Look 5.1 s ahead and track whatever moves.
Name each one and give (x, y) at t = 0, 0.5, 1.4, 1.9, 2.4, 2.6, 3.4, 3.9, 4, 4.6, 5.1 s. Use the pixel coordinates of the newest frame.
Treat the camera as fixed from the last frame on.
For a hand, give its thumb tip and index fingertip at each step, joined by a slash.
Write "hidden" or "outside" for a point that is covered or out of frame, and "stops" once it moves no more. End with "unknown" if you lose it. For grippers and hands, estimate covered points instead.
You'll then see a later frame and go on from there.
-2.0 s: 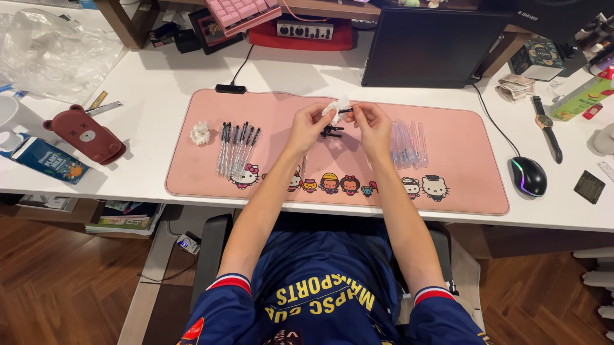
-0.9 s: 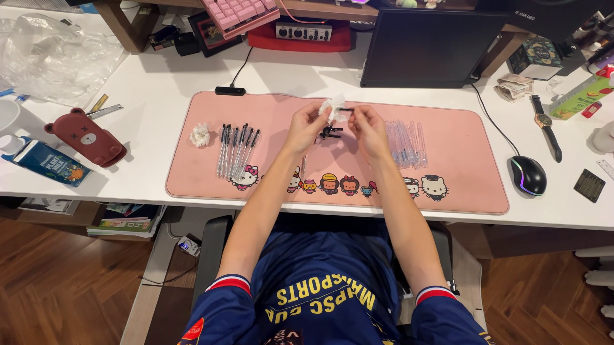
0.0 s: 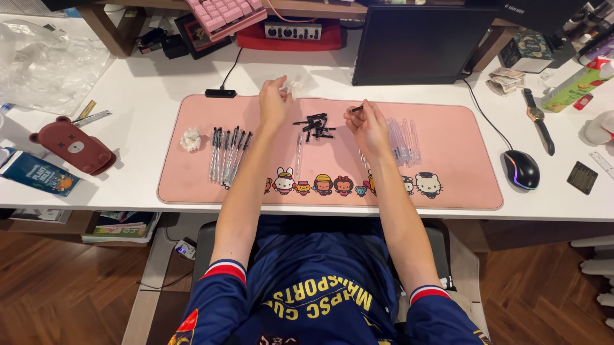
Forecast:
small black pen part: (357, 108) (360, 113) (352, 110) (357, 101) (360, 96) (355, 101) (356, 106) (351, 112) (351, 112) (345, 118) (339, 122)
clear pen barrel: (298, 152) (298, 152) (303, 134) (315, 110) (320, 127) (321, 129) (329, 134) stops
left hand: (288, 96)/(285, 79) (301, 132)/(283, 141) (299, 145)/(293, 152) (313, 116)/(316, 111) (320, 134)/(319, 130) (320, 137)/(319, 133) (322, 145)/(322, 139) stops
right hand: (367, 101)/(362, 108) (371, 98)/(363, 105) (352, 108)/(352, 106) (368, 100)/(367, 99) (368, 99)/(367, 96) (367, 100)/(369, 99) (368, 99)/(370, 97) (363, 101)/(365, 100) (362, 101)/(364, 100) (354, 105)/(357, 103) (345, 108)/(349, 108)

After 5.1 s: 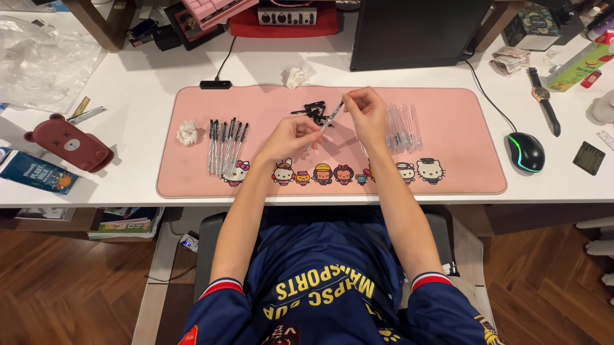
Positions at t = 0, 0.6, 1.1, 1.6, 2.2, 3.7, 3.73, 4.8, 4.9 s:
small black pen part: (337, 110) (335, 110) (334, 111) (334, 110) (326, 98) (329, 100) (329, 100) (321, 103) (315, 107)
clear pen barrel: (323, 127) (322, 127) (322, 128) (321, 128) (318, 120) (320, 120) (320, 120) (301, 99) (296, 99)
left hand: (321, 136)/(323, 130) (321, 135)/(323, 130) (321, 134)/(322, 130) (321, 135)/(322, 129) (320, 128)/(322, 124) (323, 130)/(321, 125) (323, 130)/(321, 125) (295, 102)/(294, 95) (290, 98)/(292, 94)
right hand: (343, 96)/(347, 95) (340, 99)/(343, 99) (338, 100)/(341, 102) (339, 99)/(341, 102) (323, 111)/(329, 86) (322, 113)/(331, 87) (322, 113)/(331, 87) (329, 108)/(333, 103) (321, 115)/(326, 109)

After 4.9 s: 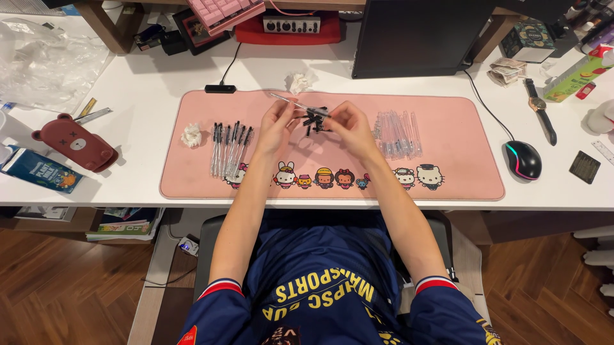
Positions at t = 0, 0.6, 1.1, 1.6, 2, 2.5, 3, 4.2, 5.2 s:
small black pen part: (318, 112) (298, 140) (298, 102) (289, 99) (331, 111) (344, 111) (328, 123) (336, 119) (350, 104)
clear pen barrel: (299, 104) (312, 132) (315, 104) (302, 108) (320, 129) (323, 110) (311, 115) (316, 115) (330, 113)
left hand: (293, 103)/(295, 99) (314, 124)/(323, 119) (294, 108)/(293, 102) (304, 108)/(307, 106) (322, 127)/(328, 126) (300, 108)/(308, 104) (293, 104)/(300, 104) (299, 108)/(307, 107) (318, 122)/(319, 112)
right hand: (323, 120)/(328, 115) (333, 112)/(329, 114) (342, 106)/(343, 109) (322, 122)/(323, 124) (330, 114)/(325, 109) (339, 109)/(342, 107) (330, 128)/(314, 111) (351, 119)/(325, 111) (343, 104)/(336, 105)

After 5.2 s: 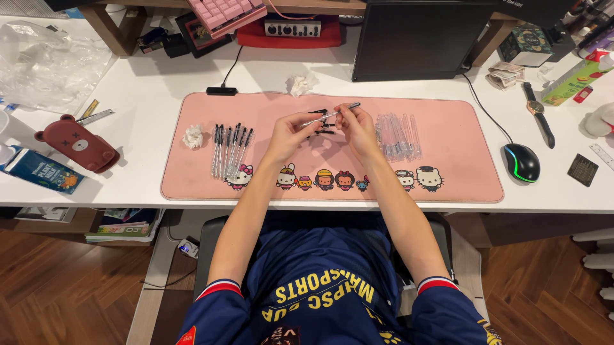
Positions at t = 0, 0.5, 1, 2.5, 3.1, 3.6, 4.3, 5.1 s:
small black pen part: (350, 106) (351, 107) (353, 105) (216, 130) stops
clear pen barrel: (330, 115) (331, 114) (334, 114) (216, 147) stops
clear pen barrel: (417, 137) (417, 137) (417, 137) (417, 137) (417, 137) (417, 135) (418, 132) (371, 82)
left hand: (318, 124)/(319, 114) (319, 125)/(320, 114) (319, 125)/(321, 116) (220, 160)/(216, 158) (226, 162)/(219, 158) (311, 134)/(303, 140) (319, 145)/(311, 153) (320, 115)/(324, 115)
right hand: (343, 106)/(337, 108) (343, 106)/(337, 108) (343, 106)/(337, 108) (334, 111)/(327, 104) (337, 111)/(330, 106) (386, 113)/(393, 112) (419, 132)/(428, 131) (383, 92)/(384, 88)

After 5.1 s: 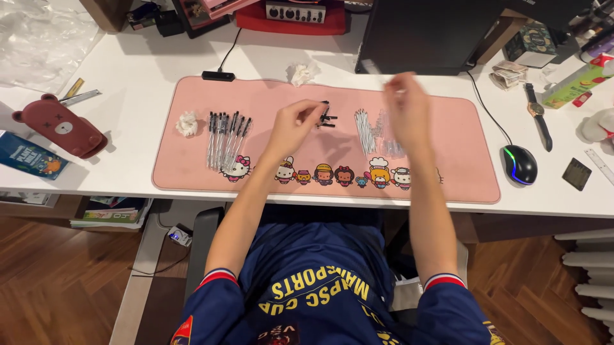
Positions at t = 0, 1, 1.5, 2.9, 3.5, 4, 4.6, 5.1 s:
crumpled white tissue: (303, 74) (298, 72) (311, 67) (326, 87) (334, 82) (340, 78) (342, 77) (320, 92)
clear pen barrel: (378, 77) (280, 86) (283, 76) (321, 98) (319, 100) (323, 100) (314, 84) (321, 91)
left hand: (323, 109)/(326, 109) (280, 87)/(286, 88) (282, 86)/(287, 84) (316, 107)/(315, 105) (317, 110)/(313, 105) (315, 110)/(317, 109) (300, 100)/(308, 104) (312, 105)/(314, 109)
right hand: (389, 87)/(389, 83) (305, 82)/(295, 70) (316, 64)/(315, 55) (328, 86)/(326, 82) (339, 80)/(337, 77) (344, 79)/(342, 76) (347, 80)/(343, 78) (320, 92)/(317, 90)

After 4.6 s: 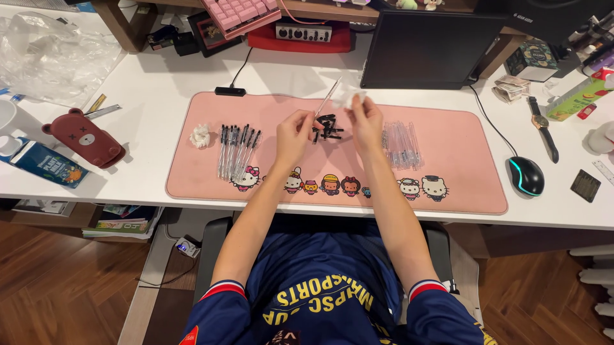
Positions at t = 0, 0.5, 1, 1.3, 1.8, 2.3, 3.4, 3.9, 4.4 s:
crumpled white tissue: (351, 94) (330, 107) (312, 142) (312, 145) (315, 139) (313, 143) (348, 101) (333, 109) (333, 108)
clear pen barrel: (325, 101) (332, 106) (309, 129) (301, 121) (311, 120) (299, 114) (333, 116) (336, 107) (336, 106)
left hand: (311, 115)/(319, 119) (323, 120)/(325, 123) (307, 109)/(315, 111) (290, 103)/(299, 101) (312, 111)/(320, 108) (292, 102)/(298, 97) (328, 124)/(328, 117) (325, 125)/(327, 122) (324, 124)/(324, 121)
right hand: (356, 96)/(353, 95) (331, 107)/(328, 106) (314, 137)/(313, 139) (313, 141)/(311, 143) (314, 134)/(311, 136) (312, 138)/(309, 140) (353, 97)/(349, 97) (335, 104)/(332, 107) (335, 103)/(333, 105)

